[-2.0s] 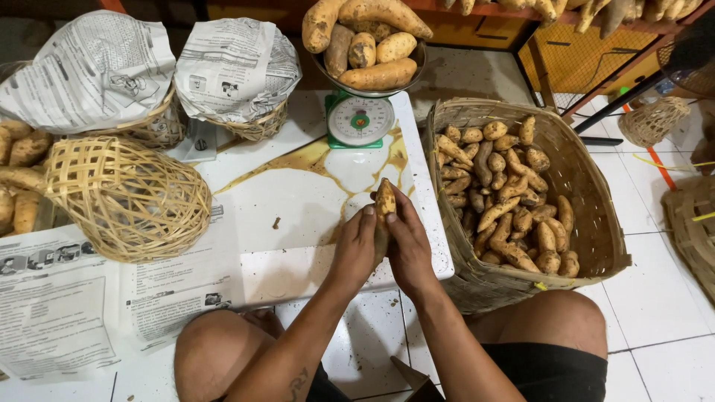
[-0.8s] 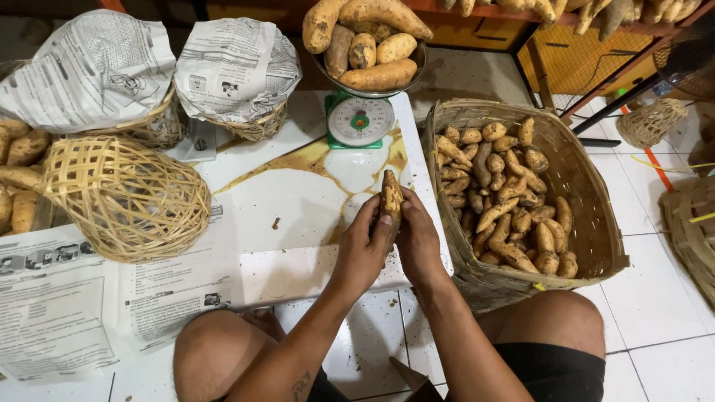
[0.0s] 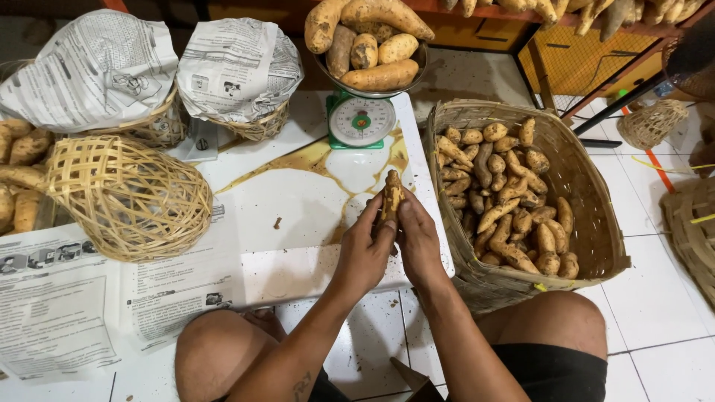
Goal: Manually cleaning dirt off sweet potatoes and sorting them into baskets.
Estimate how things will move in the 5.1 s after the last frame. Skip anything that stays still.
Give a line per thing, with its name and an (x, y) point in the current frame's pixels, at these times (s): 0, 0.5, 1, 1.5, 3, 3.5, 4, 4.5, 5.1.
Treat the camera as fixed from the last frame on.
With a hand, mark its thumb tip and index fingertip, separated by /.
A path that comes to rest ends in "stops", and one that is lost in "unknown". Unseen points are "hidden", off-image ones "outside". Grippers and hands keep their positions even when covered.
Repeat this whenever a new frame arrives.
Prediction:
long dirt-covered sweet potato: (391, 212) (387, 224) (391, 231) (378, 227) (381, 234) (390, 216) (394, 215) (391, 224) (397, 225)
left hand: (389, 225)/(384, 191) (380, 217)/(380, 194) (390, 222)/(390, 195) (370, 209)/(380, 200) (372, 213)/(388, 203) (378, 219)/(389, 202) (383, 219)/(393, 203) (389, 225)/(396, 212) (385, 225)/(391, 210)
right hand: (410, 206)/(394, 185) (398, 213)/(390, 191) (420, 203)/(397, 185) (389, 222)/(382, 187) (397, 215)/(387, 195) (392, 217)/(382, 190) (400, 216)/(386, 196) (404, 206)/(384, 207) (418, 204)/(412, 207)

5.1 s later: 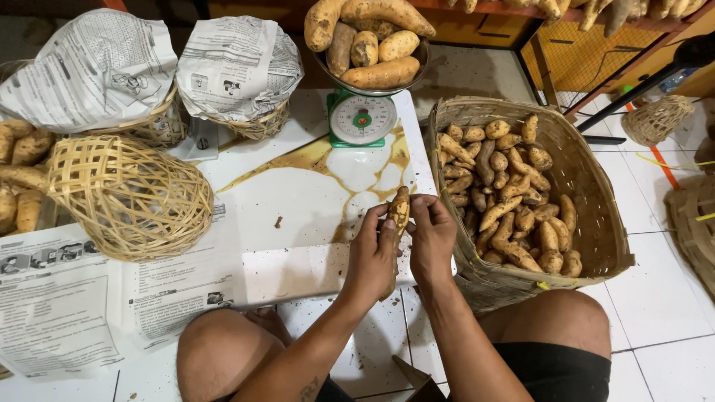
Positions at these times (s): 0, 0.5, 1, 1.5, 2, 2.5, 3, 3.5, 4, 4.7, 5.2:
long dirt-covered sweet potato: (399, 223) (402, 226) (405, 227) (393, 228) (397, 240) (387, 224) (388, 220) (386, 219) (400, 216) (389, 219) (390, 220)
left hand: (387, 223)/(392, 209) (391, 221)/(397, 215) (395, 219)/(399, 215) (398, 224)/(393, 215) (408, 225)/(395, 218) (399, 223)/(386, 209) (402, 223)/(391, 200) (400, 225)/(385, 199) (412, 224)/(402, 221) (385, 216)/(394, 193) (395, 217)/(401, 199)
right hand: (419, 202)/(414, 205) (412, 204)/(392, 185) (425, 195)/(398, 189) (415, 205)/(399, 188) (422, 200)/(395, 202) (418, 198)/(393, 179) (429, 196)/(398, 184) (428, 194)/(401, 177) (427, 195)/(407, 184) (393, 219)/(389, 181) (403, 210)/(391, 187)

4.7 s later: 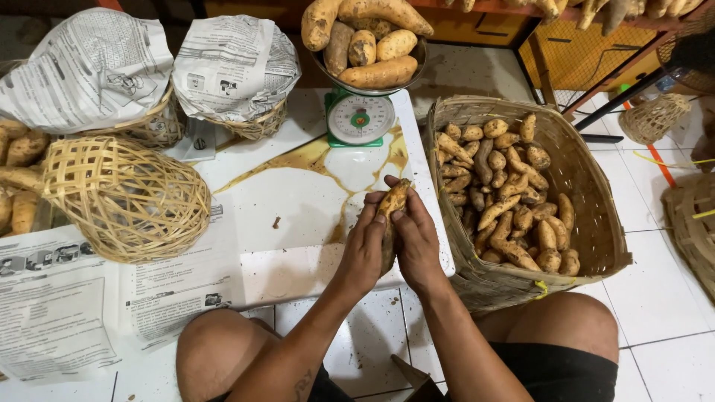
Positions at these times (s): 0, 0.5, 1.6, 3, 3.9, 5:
left hand: (384, 214)/(393, 192) (394, 216)/(400, 197) (359, 198)/(378, 210) (362, 198)/(381, 203) (377, 207)/(388, 214) (380, 210)/(396, 212)
right hand: (392, 218)/(388, 180) (402, 208)/(390, 186) (375, 222)/(381, 179) (378, 227)/(385, 192) (394, 212)/(383, 196) (389, 219)/(390, 188)

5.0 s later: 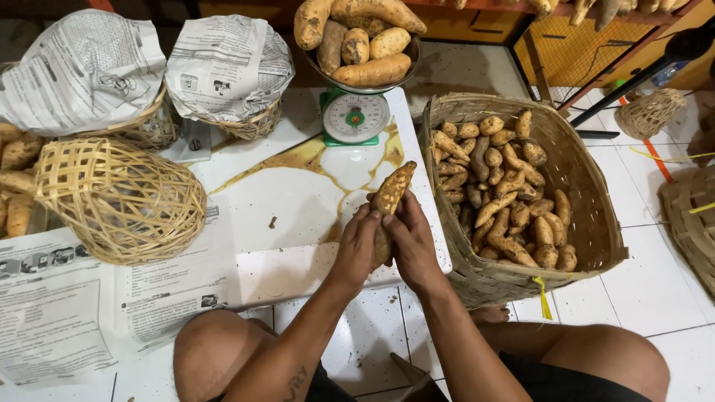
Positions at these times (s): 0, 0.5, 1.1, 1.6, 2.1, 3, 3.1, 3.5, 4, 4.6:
right hand: (386, 217)/(387, 186) (404, 204)/(394, 188) (393, 215)/(387, 200) (389, 209)/(395, 182) (400, 212)/(385, 191) (397, 208)/(385, 188) (382, 216)/(389, 186) (401, 203)/(387, 185) (413, 205)/(394, 187) (398, 209)/(387, 186)

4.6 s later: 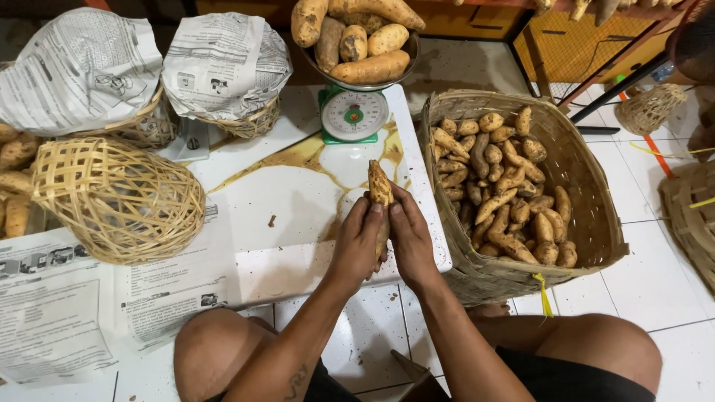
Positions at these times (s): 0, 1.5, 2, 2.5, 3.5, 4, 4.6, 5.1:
long dirt-covered sweet potato: (381, 209) (390, 211) (390, 213) (396, 210) (388, 207) (377, 209) (376, 210) (384, 208)
left hand: (377, 203)/(388, 211) (386, 214)/(400, 215) (380, 210)/(397, 208) (381, 211)/(393, 207) (380, 217)/(385, 195) (370, 207)/(376, 194) (362, 204)/(376, 196) (374, 210)/(376, 187)
right hand: (399, 207)/(387, 184) (399, 213)/(390, 194) (415, 203)/(403, 195) (416, 201)/(398, 177) (395, 210)/(387, 193) (395, 208)/(385, 186) (391, 209)/(380, 184) (387, 215)/(384, 182)

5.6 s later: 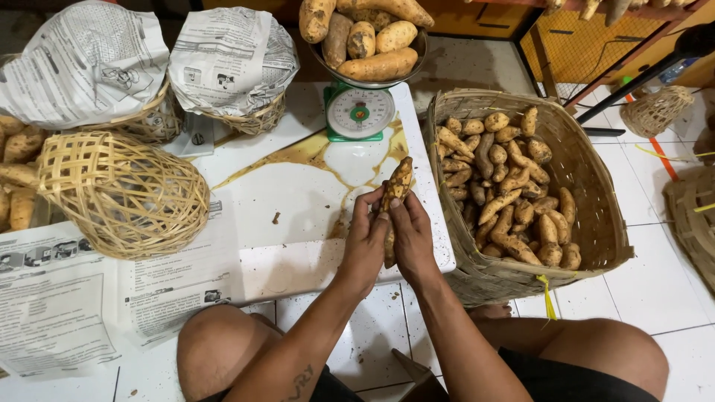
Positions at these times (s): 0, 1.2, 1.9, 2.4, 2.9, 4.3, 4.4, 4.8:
left hand: (382, 215)/(383, 188) (378, 207)/(379, 175) (386, 214)/(381, 179) (373, 201)/(372, 178) (378, 203)/(375, 177) (375, 202)/(375, 178) (379, 202)/(373, 177) (378, 198)/(384, 183)
right hand: (395, 205)/(384, 189) (389, 217)/(394, 183) (400, 205)/(388, 184) (386, 212)/(386, 184) (393, 213)/(384, 182) (399, 206)/(392, 179) (408, 202)/(400, 175) (406, 194)/(394, 176)

